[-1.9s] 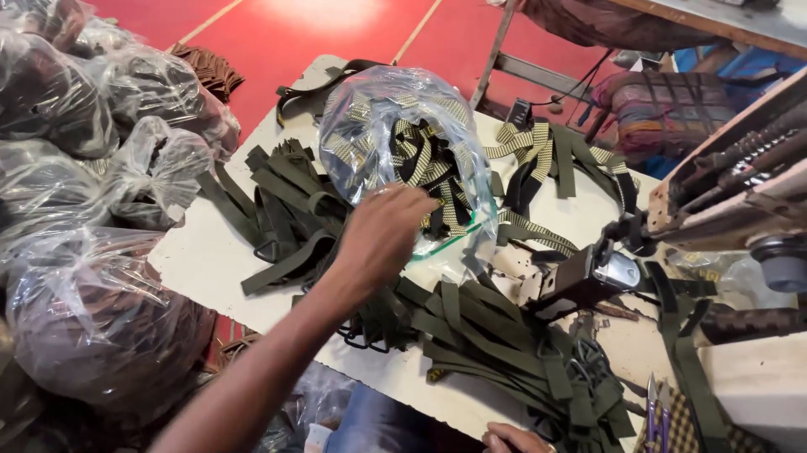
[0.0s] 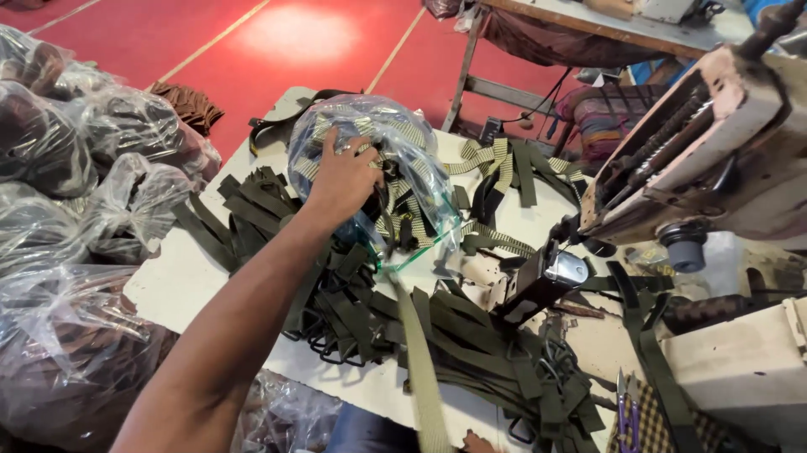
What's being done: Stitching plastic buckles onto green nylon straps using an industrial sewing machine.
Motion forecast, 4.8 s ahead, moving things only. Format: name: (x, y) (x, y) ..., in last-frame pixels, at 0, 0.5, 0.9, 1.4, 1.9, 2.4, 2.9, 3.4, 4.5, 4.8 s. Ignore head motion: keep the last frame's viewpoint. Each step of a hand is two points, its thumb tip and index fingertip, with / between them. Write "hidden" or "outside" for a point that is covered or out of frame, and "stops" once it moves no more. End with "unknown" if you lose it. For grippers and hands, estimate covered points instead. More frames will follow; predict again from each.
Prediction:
yellow-black striped strap with black end: hidden hidden (445, 391) outside (430, 427) (477, 413) outside outside outside outside
green nylon strap with plastic buckle: hidden hidden hidden hidden (540, 347) outside outside outside outside outside
left hand: (368, 184)/(372, 186) (361, 317)/(370, 361) (462, 405)/(468, 369) outside/(443, 449) (406, 442)/(415, 439) (472, 416)/(480, 410) (505, 449)/(509, 444) outside/(520, 449) outside outside

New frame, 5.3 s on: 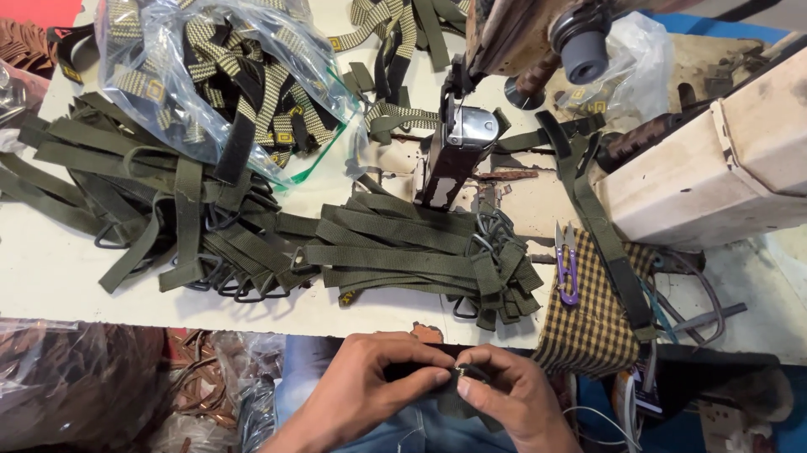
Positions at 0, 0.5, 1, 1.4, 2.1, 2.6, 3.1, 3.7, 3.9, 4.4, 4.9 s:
yellow-black striped strap with black end: (454, 375) (452, 359) (449, 300) (344, 208) (344, 198) (344, 202) (409, 192) (394, 224) stops
green nylon strap with plastic buckle: (459, 400) (456, 388) (449, 332) (435, 207) (425, 186) (430, 183) (487, 128) (468, 170) stops
purple thread snips: (567, 266) (567, 266) (567, 266) (567, 266) (567, 266) (567, 266) (567, 266) (553, 282) (578, 286) (483, 296) (381, 207)
joined green and striped strap with buckle: (401, 117) (401, 117) (401, 117) (401, 117) (401, 117) (401, 117) (401, 117) (401, 117) (405, 113) (404, 82) (350, 67)
left hand: (439, 378)/(445, 365) (439, 363)/(444, 352) (432, 292)/(434, 295) (419, 138)/(416, 164) (407, 110)/(408, 139) (406, 106)/(410, 133) (401, 167)/(408, 131) (380, 163)/(394, 149) (371, 100)/(370, 110) (358, 85)/(355, 73) (305, 88)/(296, 69)
right hand: (466, 391)/(457, 371) (467, 381)/(459, 359) (475, 329)/(466, 282) (451, 168)/(455, 134) (450, 135)/(453, 111) (448, 132)/(457, 112) (526, 166)/(545, 126) (543, 306)/(562, 289) (588, 296)/(578, 285) (507, 299)/(465, 312) (399, 192)/(360, 209)

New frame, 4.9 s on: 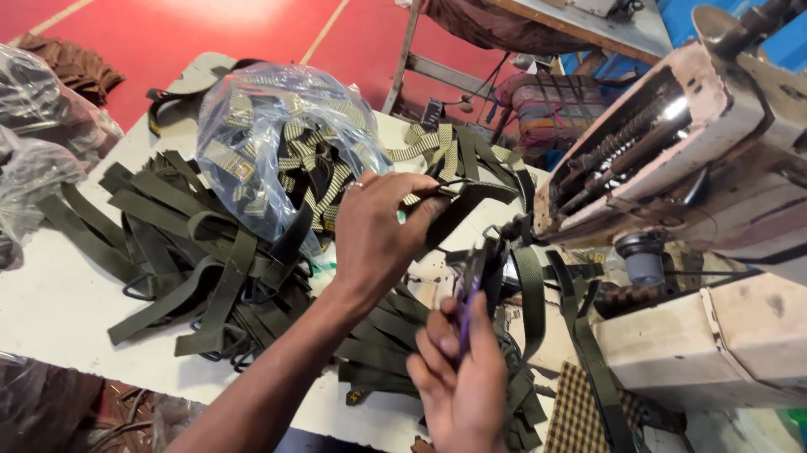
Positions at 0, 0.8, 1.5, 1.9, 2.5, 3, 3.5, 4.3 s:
yellow-black striped strap with black end: (492, 279) (492, 279) (518, 234) (510, 236) (534, 288) (520, 283) (518, 260) (511, 241)
green nylon strap with plastic buckle: (530, 296) (530, 296) (478, 219) (475, 221) (485, 215) (445, 250) (458, 260) (463, 270)
purple thread snips: (468, 306) (573, 389) hidden hidden hidden hidden hidden hidden
joined green and striped strap with buckle: (469, 195) (502, 161) stops
left hand: (437, 204)/(433, 189) (507, 215)/(523, 204) (487, 264)/(481, 234) (486, 260)/(477, 231) (487, 236)/(489, 201) (480, 284)/(483, 251) (488, 290)/(486, 258) (500, 230)/(517, 219)
right hand: (485, 297)/(448, 303) (569, 412)/(584, 408) (541, 287)/(522, 257) (540, 288)/(521, 251) (541, 278)/(522, 245) (527, 243)/(507, 242) (503, 220)/(497, 196) (506, 220)/(514, 192)

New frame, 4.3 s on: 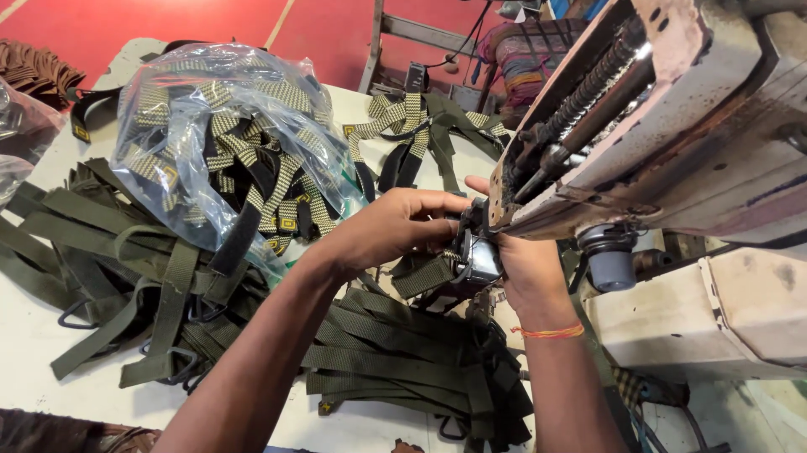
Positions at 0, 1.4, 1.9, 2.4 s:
yellow-black striped strap with black end: (451, 255) (463, 250) (446, 215) (409, 246)
green nylon strap with plastic buckle: (422, 277) (516, 282) (506, 258) (472, 242)
left hand: (458, 229)/(478, 214) (490, 294)/(469, 232) (463, 232)/(477, 199) (430, 277)/(438, 224)

